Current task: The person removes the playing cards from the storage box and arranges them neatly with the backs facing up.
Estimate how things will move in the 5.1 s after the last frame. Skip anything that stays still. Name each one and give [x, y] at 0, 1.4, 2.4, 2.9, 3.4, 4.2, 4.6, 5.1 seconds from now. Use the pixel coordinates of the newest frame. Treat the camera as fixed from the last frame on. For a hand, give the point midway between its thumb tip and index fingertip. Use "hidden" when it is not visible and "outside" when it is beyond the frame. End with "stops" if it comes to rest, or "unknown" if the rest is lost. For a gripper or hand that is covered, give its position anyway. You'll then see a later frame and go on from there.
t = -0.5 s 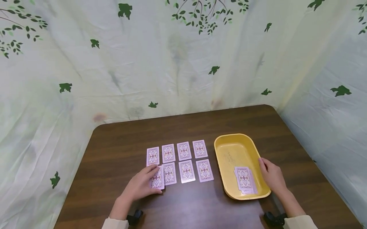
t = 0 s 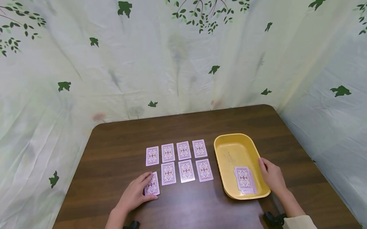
pink-backed playing card: [152, 184] [152, 176] stops
left hand: [150, 185] [149, 178] [186, 169] [241, 169] [249, 173] [249, 175] [247, 175] [243, 174]

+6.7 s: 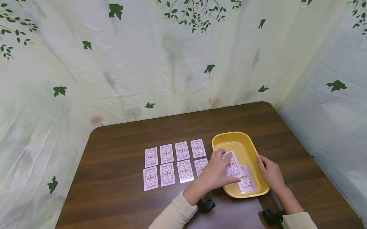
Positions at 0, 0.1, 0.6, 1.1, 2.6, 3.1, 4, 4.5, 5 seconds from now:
pink-backed playing card: [231, 165] [225, 166] [199, 179] [210, 193] stops
left hand: [230, 166] [224, 166] [198, 179] [208, 195] [211, 194] [211, 193] [212, 195] [212, 193] [220, 180]

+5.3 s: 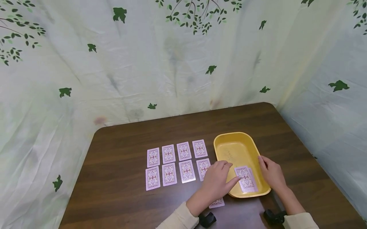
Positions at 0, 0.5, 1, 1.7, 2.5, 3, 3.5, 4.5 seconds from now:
pink-backed playing card: [245, 177] [245, 177] [245, 177] [246, 178] [247, 178] [247, 176] [248, 173] [236, 178]
left hand: [231, 171] [250, 174] [249, 175] [249, 176] [248, 180] [250, 178] [250, 175] [237, 181]

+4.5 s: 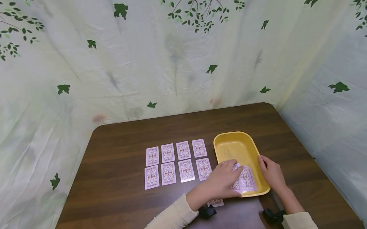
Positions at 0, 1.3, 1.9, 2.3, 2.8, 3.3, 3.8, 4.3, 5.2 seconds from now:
pink-backed playing card: [236, 178] [193, 203] [191, 198] [191, 196] stops
left hand: [237, 181] [196, 206] [193, 199] [192, 197] [191, 195] unknown

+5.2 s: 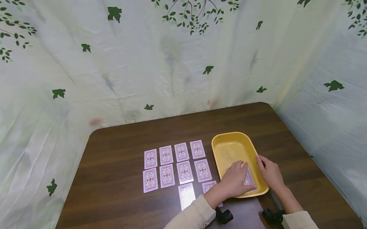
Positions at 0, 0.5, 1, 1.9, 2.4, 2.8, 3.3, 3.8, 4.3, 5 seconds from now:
pink-backed playing card: [244, 177] [244, 177] [244, 178] [245, 178] [245, 177] [246, 174] [246, 170] [217, 175] [189, 185] [171, 195]
left hand: [246, 175] [245, 177] [246, 177] [246, 180] [247, 180] [248, 176] [247, 173] [216, 173] [189, 184] [170, 194]

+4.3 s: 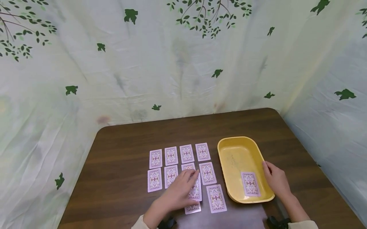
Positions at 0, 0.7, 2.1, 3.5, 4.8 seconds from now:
pink-backed playing card: [194, 187] [175, 196] [173, 199] stops
left hand: [193, 186] [175, 195] [172, 200] [175, 201] [178, 200]

